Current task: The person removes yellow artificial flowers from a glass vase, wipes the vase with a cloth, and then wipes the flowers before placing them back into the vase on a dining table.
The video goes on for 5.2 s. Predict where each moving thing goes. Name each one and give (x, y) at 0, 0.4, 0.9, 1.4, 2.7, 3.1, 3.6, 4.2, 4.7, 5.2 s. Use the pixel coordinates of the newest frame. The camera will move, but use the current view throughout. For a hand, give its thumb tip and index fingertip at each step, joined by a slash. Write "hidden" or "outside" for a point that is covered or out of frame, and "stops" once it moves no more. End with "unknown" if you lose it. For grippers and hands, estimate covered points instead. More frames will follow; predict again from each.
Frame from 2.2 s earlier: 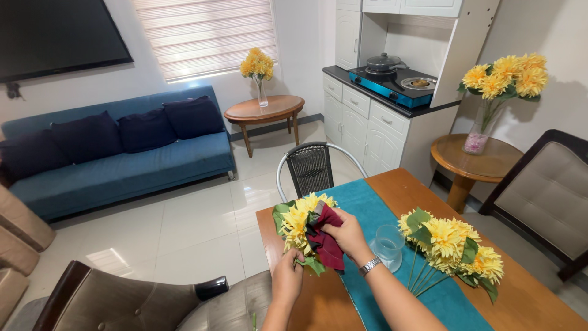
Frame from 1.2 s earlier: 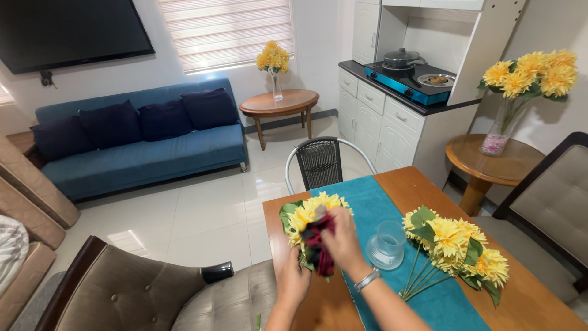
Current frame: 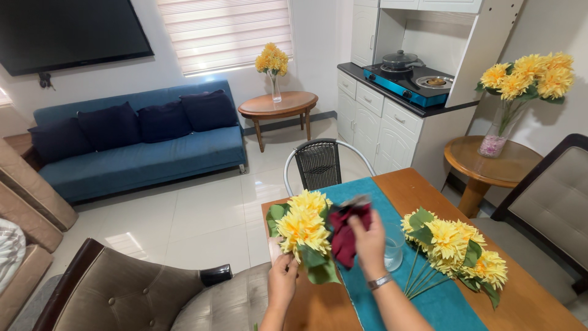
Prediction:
bunch of yellow artificial flowers: (303, 230) (306, 225) (307, 223) (308, 225) (317, 228) (295, 226) (298, 227) (294, 224) (290, 223) (301, 222)
maroon and grey cloth: (345, 230) (326, 239) (330, 241) (369, 219) (359, 226) (363, 225) (335, 247) (342, 241) (347, 224) (329, 234)
left hand: (297, 260)/(297, 259) (306, 262)/(304, 256) (306, 261)/(307, 257) (299, 259)/(301, 253) (303, 261)/(305, 254) (295, 257)/(293, 251) (291, 259)/(295, 251) (278, 252)/(285, 247) (287, 254)/(291, 251) (297, 253)/(301, 255)
right hand: (352, 216)/(355, 209) (326, 230)/(328, 205) (325, 230)/(326, 217) (381, 206)/(377, 201) (352, 215)/(357, 208) (361, 210)/(366, 202) (325, 239)/(331, 216) (328, 236)/(328, 219) (338, 220)/(348, 195) (335, 236)/(327, 215)

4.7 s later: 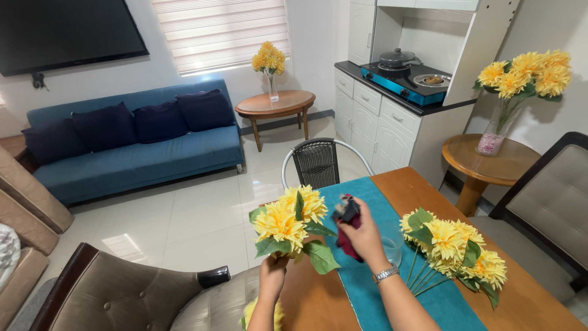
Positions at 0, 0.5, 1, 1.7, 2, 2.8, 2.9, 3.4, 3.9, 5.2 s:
bunch of yellow artificial flowers: (289, 225) (300, 224) (284, 222) (292, 220) (292, 220) (296, 220) (294, 220) (282, 219) (273, 215) (288, 217)
maroon and grey cloth: (347, 226) (329, 236) (356, 225) (332, 240) (336, 242) (342, 238) (343, 238) (347, 231) (362, 226) (358, 229)
left hand: (286, 256)/(290, 253) (297, 255)/(301, 257) (294, 250)/(296, 252) (297, 249)/(298, 255) (297, 248)/(300, 251) (307, 258)/(298, 243) (304, 265)/(293, 241) (290, 252)/(291, 249) (281, 243)/(297, 246) (287, 250)/(294, 248)
right hand: (338, 222)/(348, 197) (335, 238)/(327, 217) (350, 219)/(360, 206) (324, 231)/(331, 215) (329, 229)/(332, 219) (337, 224)/(338, 209) (337, 224)/(338, 208) (342, 217)/(346, 206) (377, 205)/(368, 205) (357, 208)/(356, 202)

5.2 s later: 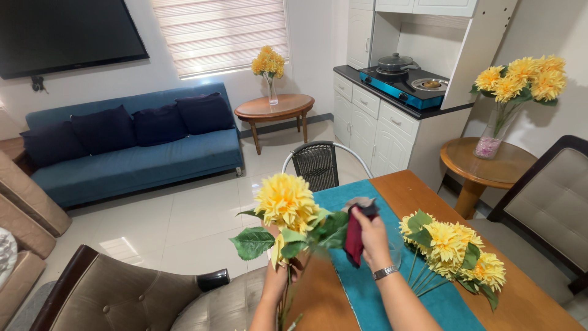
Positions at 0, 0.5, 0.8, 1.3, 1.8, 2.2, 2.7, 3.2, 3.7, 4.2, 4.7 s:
bunch of yellow artificial flowers: (287, 219) (311, 236) (308, 238) (315, 241) (317, 246) (317, 245) (286, 235) (289, 232) (289, 214) stops
maroon and grey cloth: (356, 230) (351, 214) (336, 231) (349, 234) (349, 231) (346, 228) (349, 223) (325, 228) (338, 220) (333, 241) (349, 254)
left hand: (285, 251)/(292, 250) (293, 273)/(297, 264) (292, 275)/(302, 262) (299, 265)/(297, 260) (297, 270)/(298, 261) (298, 268)/(298, 261) (280, 264)/(280, 249) (273, 262)/(283, 260) (274, 258)/(281, 249) (274, 249)/(289, 249) (280, 245)/(297, 246)
right hand: (355, 210)/(354, 204) (358, 195)/(344, 208) (323, 234)/(324, 209) (336, 221)/(340, 212) (330, 223)/(331, 197) (329, 223)/(333, 214) (352, 203)/(347, 199) (314, 234)/(318, 224) (328, 221)/(331, 213) (334, 218)/(333, 212) (344, 233)/(348, 227)

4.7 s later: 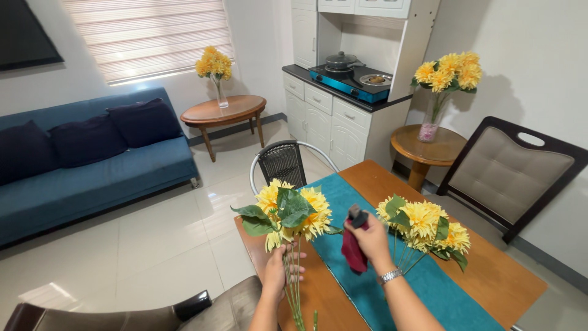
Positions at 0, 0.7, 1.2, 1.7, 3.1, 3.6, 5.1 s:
bunch of yellow artificial flowers: (289, 213) (307, 215) (311, 207) (306, 197) (347, 158) (351, 174) (349, 201)
maroon and grey cloth: (354, 243) (355, 240) (361, 239) (376, 240) (392, 233) (392, 237) (395, 257)
left hand: (282, 246)/(296, 245) (292, 245)/(310, 245) (296, 243)/(313, 243) (320, 241)/(318, 229) (369, 190)/(364, 185) (368, 205)/(365, 202) (364, 240)/(345, 228)
right hand: (346, 223)/(348, 218) (348, 223)/(349, 215) (355, 221)/(357, 213) (369, 226)/(375, 216) (386, 224)/(386, 207) (388, 234)/(379, 214) (389, 249)/(392, 237)

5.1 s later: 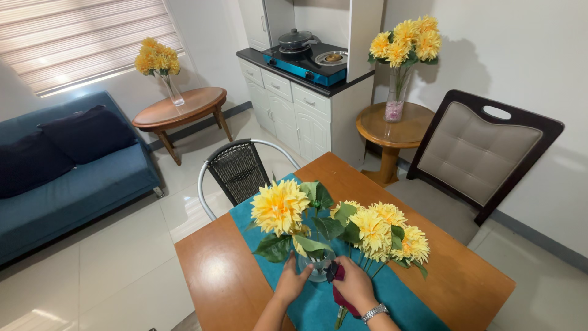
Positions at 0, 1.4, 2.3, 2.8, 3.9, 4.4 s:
bunch of yellow artificial flowers: (292, 219) (281, 239) (325, 199) (325, 199) (289, 205) (288, 207)
maroon and grey cloth: (341, 289) (330, 274) (320, 272) (326, 271) (327, 246) (328, 258)
left hand: (311, 265)/(291, 251) (283, 267)/(261, 255) (293, 256)/(277, 237) (301, 256)/(291, 240) (299, 232)/(293, 217) (305, 240)/(293, 221)
right hand: (334, 279)/(337, 263) (317, 268)/(315, 258) (309, 263)/(314, 230) (318, 260)/(320, 237) (325, 243)/(319, 236) (323, 253)/(322, 233)

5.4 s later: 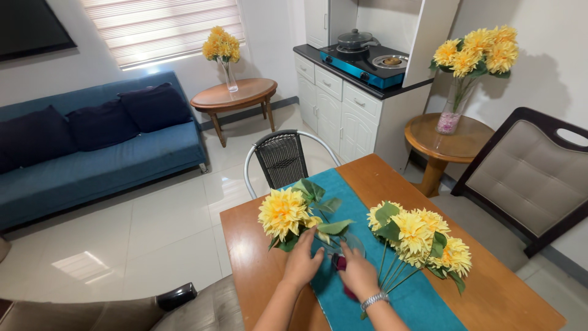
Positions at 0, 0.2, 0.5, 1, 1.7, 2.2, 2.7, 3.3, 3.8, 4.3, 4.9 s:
bunch of yellow artificial flowers: (296, 217) (294, 219) (323, 209) stops
maroon and grey cloth: (344, 274) (343, 259) (350, 259) (358, 274) (370, 280) (370, 287) (369, 289) (365, 288) (352, 276) (374, 300) (378, 329)
clear glass vase: (345, 248) (342, 252) (342, 255) (347, 256) (352, 258) (349, 255) (351, 255) (347, 253) stops
left hand: (322, 250)/(315, 226) (325, 254)/(320, 229) (335, 252)/(331, 225) (344, 251)/(341, 234) (345, 265)/(346, 247) (343, 260)/(343, 249) (347, 256)/(337, 242) (336, 251)/(337, 244) (335, 274)/(339, 247) (327, 301)/(327, 278) (325, 312)/(330, 294)
right hand: (341, 272)/(342, 242) (343, 265)/(347, 249) (348, 259)/(354, 250) (354, 265)/(357, 242) (366, 270)/(377, 256) (366, 276)/(376, 256) (364, 280)/(374, 258) (362, 286)/(364, 252) (350, 277)/(346, 243) (371, 281)/(379, 276) (370, 317)/(377, 305)

